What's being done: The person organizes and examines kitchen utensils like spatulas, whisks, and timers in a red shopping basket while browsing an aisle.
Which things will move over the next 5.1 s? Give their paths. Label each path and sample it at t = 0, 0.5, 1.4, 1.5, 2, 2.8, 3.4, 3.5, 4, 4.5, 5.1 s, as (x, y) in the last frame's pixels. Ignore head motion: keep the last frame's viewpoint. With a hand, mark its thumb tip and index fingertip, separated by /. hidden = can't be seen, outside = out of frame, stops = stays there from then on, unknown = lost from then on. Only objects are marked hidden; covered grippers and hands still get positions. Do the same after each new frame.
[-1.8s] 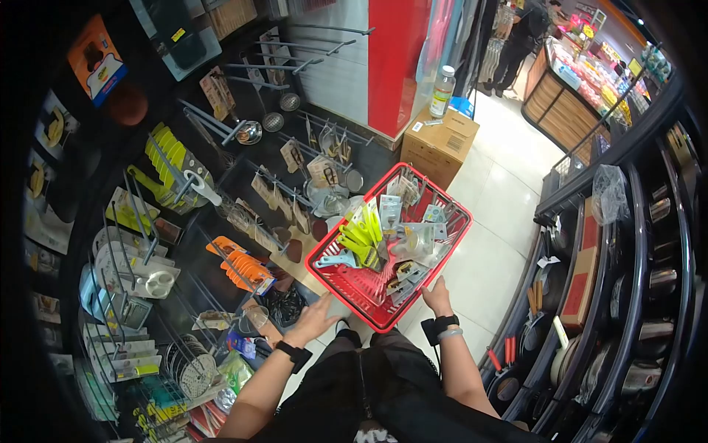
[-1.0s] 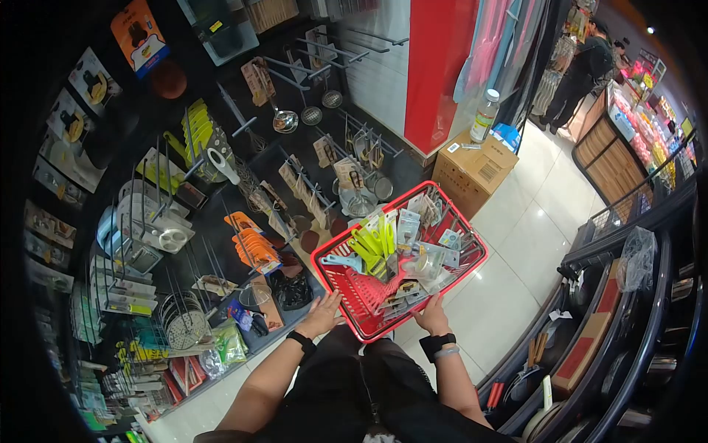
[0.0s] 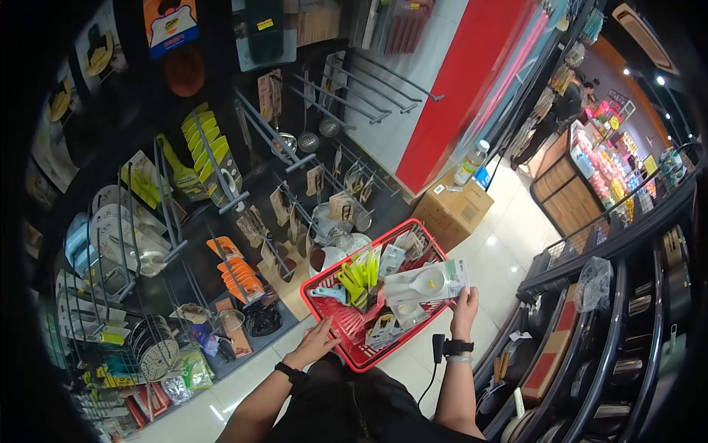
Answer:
white rice paddle pack: (423, 285) (356, 300) hidden hidden hidden (43, 149) stops
white rice paddle pack: (409, 311) (409, 311) (409, 311) (409, 311) (409, 311) (409, 311) (407, 306) (406, 304) (424, 296) (392, 350) hidden
right hand: (464, 285)/(460, 289) (412, 269)/(407, 271) (401, 317)/(382, 305) (400, 318)/(382, 304) (390, 318)/(377, 306) (440, 285)/(441, 283) (407, 318)/(414, 301) (408, 313)/(415, 296) (449, 289)/(445, 270) (422, 314)/(407, 289) (382, 322)/(369, 300)

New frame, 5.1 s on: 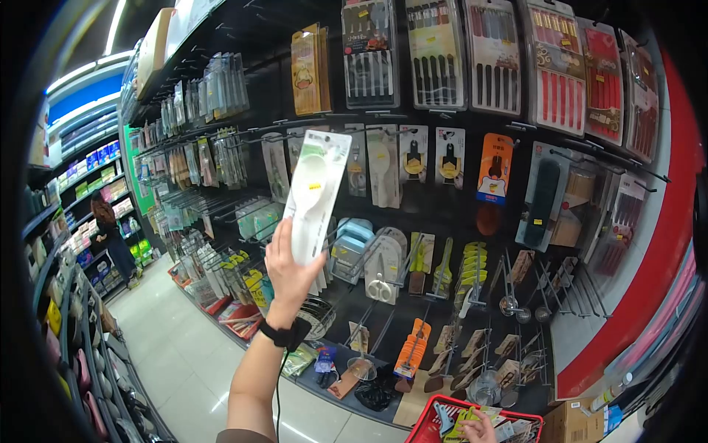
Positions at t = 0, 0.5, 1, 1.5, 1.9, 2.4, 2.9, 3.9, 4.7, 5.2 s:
white rice paddle pack: (313, 196) (318, 183) (337, 181) (370, 165) (383, 178) stops
left hand: (320, 253)/(290, 217) (327, 235)/(295, 203) (341, 230)/(312, 193) (381, 205)/(355, 175) (363, 192)/(350, 167) (377, 323)/(380, 315) (377, 400)/(380, 394) (385, 428)/(387, 422) unknown
right hand: (468, 429)/(475, 413) (467, 438)/(476, 420) (465, 436)/(473, 423) (476, 440)/(483, 429) outside outside outside outside outside outside

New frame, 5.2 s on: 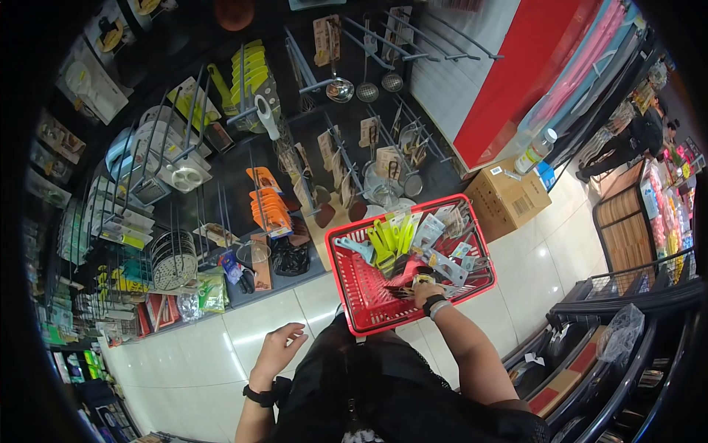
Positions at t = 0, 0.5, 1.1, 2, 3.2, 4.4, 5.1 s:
green peeler on white card: hidden hidden hidden (386, 245) (396, 235) (367, 235) (203, 197)
left hand: (305, 335)/(302, 325) (309, 334)/(306, 326) (327, 329)/(326, 319) (341, 306)/(341, 301) (405, 259)/(403, 254) (349, 256)/(354, 251) (195, 201)/(200, 217)
right hand: (418, 292)/(420, 286) (430, 281)/(426, 278) (442, 285)/(432, 282) (435, 298)/(428, 293) (406, 322)/(414, 296) (384, 237)/(376, 233) (312, 260)/(312, 245)

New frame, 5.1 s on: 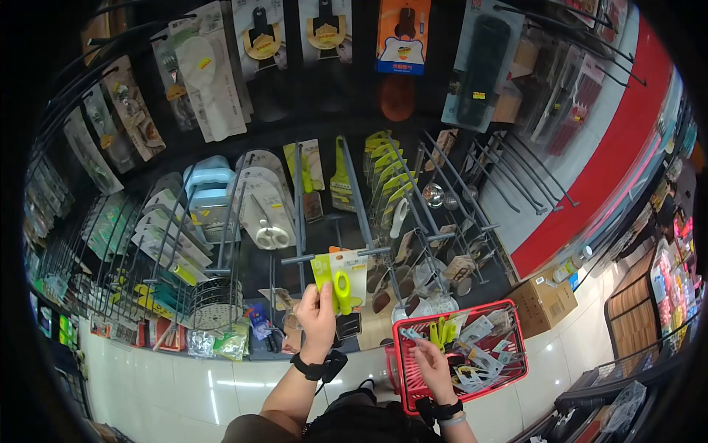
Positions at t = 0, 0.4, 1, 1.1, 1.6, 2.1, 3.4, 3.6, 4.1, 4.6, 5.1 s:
green peeler on white card: (341, 282) (313, 285) (305, 205) (307, 195) (302, 180) (302, 180) (302, 180) (302, 180) (302, 180) (302, 180) hidden
green peeler on white card: (446, 331) (446, 331) (446, 331) (446, 331) (446, 331) (446, 331) (452, 352) (395, 336) (311, 278) (314, 238) (304, 183)
left hand: (326, 282)/(326, 298) (298, 285)/(304, 298) (293, 204)/(293, 204) (297, 189)/(297, 193) (308, 220)/(294, 212) (412, 358)/(412, 350) (458, 342)/(458, 338) (398, 326)/(400, 321) (288, 253)/(296, 252) (291, 210)/(296, 207) (297, 176)/(288, 169)
right hand: (417, 351)/(416, 338) (409, 353)/(406, 340) (452, 360)/(451, 350) (456, 362)/(456, 353) (475, 372)/(475, 365) (465, 370)/(466, 364) (475, 339)/(471, 340) (438, 354)/(434, 339) (441, 362)/(437, 351) (464, 362)/(462, 353) (475, 370)/(473, 364)

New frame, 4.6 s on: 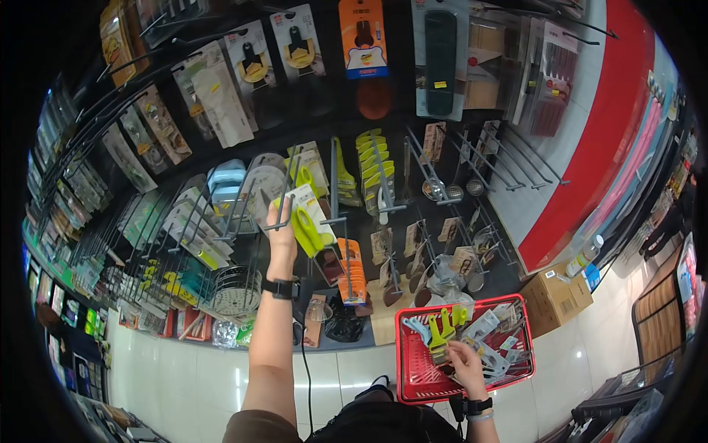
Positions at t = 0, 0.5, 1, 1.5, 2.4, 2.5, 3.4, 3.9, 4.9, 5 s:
green peeler on white card: (309, 223) (306, 179) (307, 182) (307, 182) (307, 182) (307, 182) hidden hidden hidden hidden
green peeler on white card: (458, 316) (458, 316) (458, 316) (463, 312) (301, 259) (296, 255) (309, 194) stops
left hand: (285, 197)/(290, 195) (297, 172)/(293, 168) (441, 319)/(442, 313) (466, 303)/(463, 302) (277, 235)/(281, 237) (275, 228)/(279, 230) (288, 172)/(288, 172) (412, 289)/(408, 284) (446, 327)/(439, 326) (449, 334)/(442, 334)
right hand: (451, 350)/(450, 341) (464, 360)/(463, 354) (476, 369)/(475, 362) (492, 393)/(492, 387) (448, 359)/(447, 353) (448, 359)/(446, 354) (461, 371)/(460, 366) (466, 377)/(467, 371) (483, 389)/(483, 384) (478, 381)/(478, 376)

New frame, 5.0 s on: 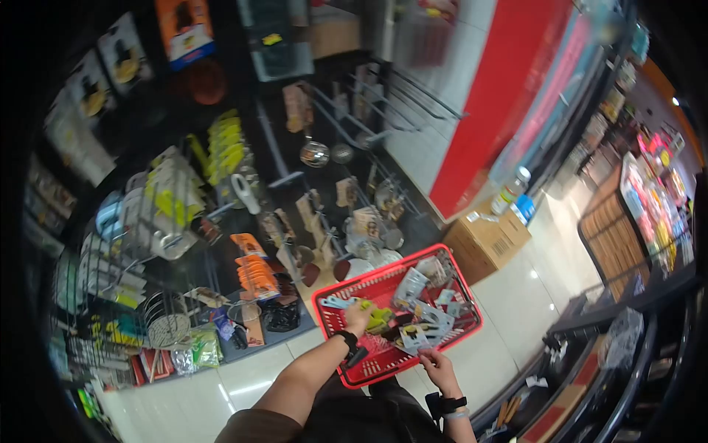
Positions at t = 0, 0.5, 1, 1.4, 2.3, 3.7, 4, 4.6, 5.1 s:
green-handled scraper: (377, 313) (362, 339) (285, 332) (213, 282) (210, 177) (200, 177) (200, 177) hidden hidden
green-handled scraper: (375, 323) (372, 349) (347, 327) (371, 329) (388, 336) (229, 267) (233, 243) (219, 170) (213, 166)
light blue scraper: (340, 303) (340, 303) (340, 303) (340, 303) (340, 303) (340, 303) (340, 303) (340, 303) (361, 311)
left hand: (380, 308)/(373, 308) (370, 334)/(362, 326) (283, 302)/(282, 286) (207, 243)/(191, 232) (206, 153)/(208, 153) (209, 232)/(209, 237) (214, 200)/(214, 206) (216, 175)/(214, 173) (346, 308)/(350, 302)
right hand: (421, 355)/(420, 350) (363, 340)/(366, 325) (335, 322)/(331, 313) (366, 319)/(366, 313) (385, 325)/(386, 321) (326, 358)/(322, 345) (350, 357)/(348, 345) (389, 361)/(389, 351) (408, 362)/(408, 352)

